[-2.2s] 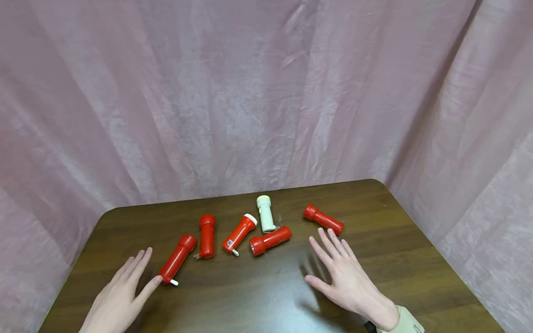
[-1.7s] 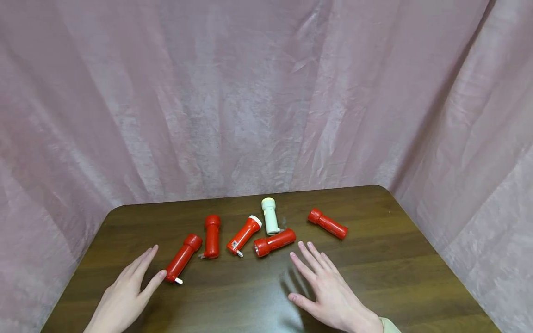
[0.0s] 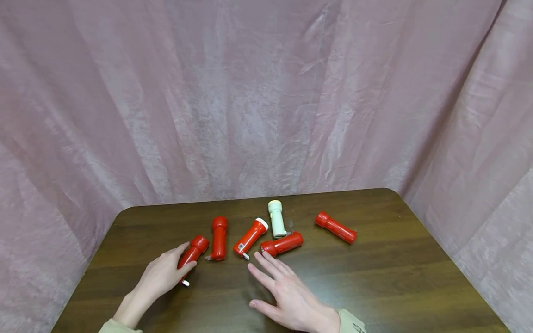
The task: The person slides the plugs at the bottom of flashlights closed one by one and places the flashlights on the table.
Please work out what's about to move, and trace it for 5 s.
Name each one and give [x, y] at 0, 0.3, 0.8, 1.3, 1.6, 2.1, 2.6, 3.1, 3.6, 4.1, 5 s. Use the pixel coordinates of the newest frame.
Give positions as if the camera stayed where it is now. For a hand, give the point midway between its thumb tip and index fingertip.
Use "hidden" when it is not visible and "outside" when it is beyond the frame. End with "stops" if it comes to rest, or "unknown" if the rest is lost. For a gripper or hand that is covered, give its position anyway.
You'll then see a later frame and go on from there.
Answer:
long red flashlight: [191, 259] [190, 259] [191, 259] [192, 256] [193, 254] [199, 254] [207, 254] [216, 254] [221, 253] [225, 250] [226, 248]
left hand: [192, 251] [192, 252] [192, 254] [192, 251] [195, 249] [201, 246] [209, 247] [218, 248] [222, 247] stops
right hand: [247, 283] [240, 278] [234, 278] [227, 277] [225, 276] [224, 276] [220, 278] [221, 279] [225, 276] [230, 273] [233, 270]

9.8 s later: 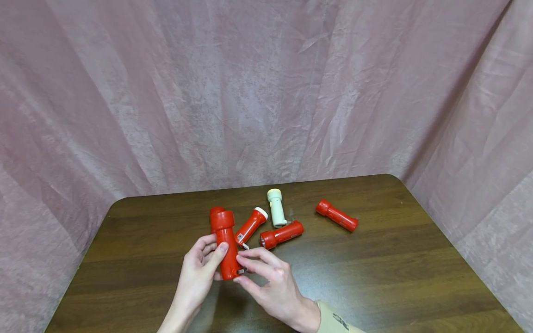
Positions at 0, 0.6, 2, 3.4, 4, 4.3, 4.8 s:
long red flashlight: [227, 245] [228, 245] [228, 245] [230, 246] [228, 245] [224, 249] [216, 257]
left hand: [225, 239] [226, 239] [227, 240] [227, 240] [225, 239] [221, 243] [213, 250]
right hand: [232, 267] [233, 267] [234, 267] [234, 269] [233, 266] [231, 269] [224, 277]

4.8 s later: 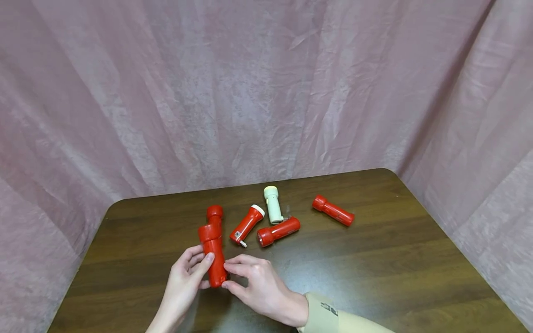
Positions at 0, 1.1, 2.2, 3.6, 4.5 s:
long red flashlight: [213, 255] [191, 268] [184, 276] [181, 279] [179, 280]
left hand: [210, 249] [190, 261] [183, 267] [181, 269] [179, 271]
right hand: [221, 274] [199, 289] [195, 299] [188, 300] [187, 302]

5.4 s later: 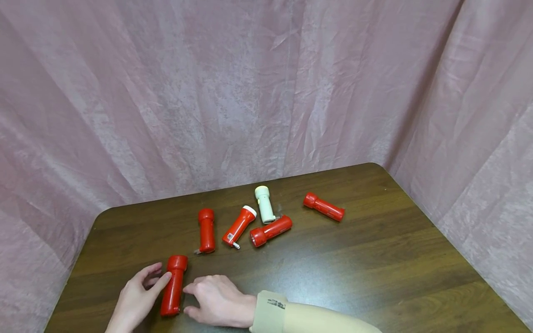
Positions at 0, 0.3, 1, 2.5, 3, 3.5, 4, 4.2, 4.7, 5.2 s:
left hand: [166, 266] [164, 257] [168, 246] [199, 223] [205, 222] [206, 226] [205, 227] [207, 229] [203, 219] [211, 217]
right hand: [183, 299] [185, 296] [196, 286] [214, 269] [215, 269] [218, 266] [221, 261] [221, 258] [221, 249] [224, 247]

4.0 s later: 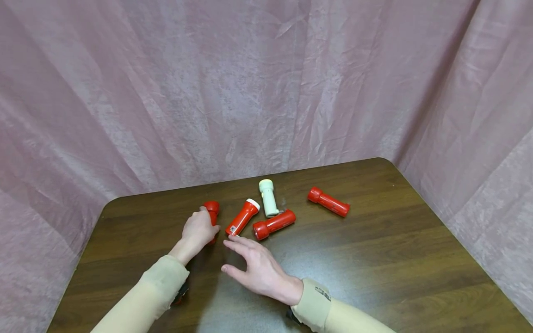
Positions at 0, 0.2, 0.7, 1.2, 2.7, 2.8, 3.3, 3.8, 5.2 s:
stout red flashlight: [212, 222] [211, 222] [209, 218] [218, 217] [214, 221] [214, 222] [216, 225] [216, 228] [221, 236]
left hand: [209, 220] [210, 221] [206, 211] [214, 210] [210, 216] [210, 216] [213, 218] [218, 222] [221, 233]
right hand: [222, 254] [222, 251] [223, 242] [225, 240] [228, 242] [229, 242] [228, 245] [228, 249] [227, 258]

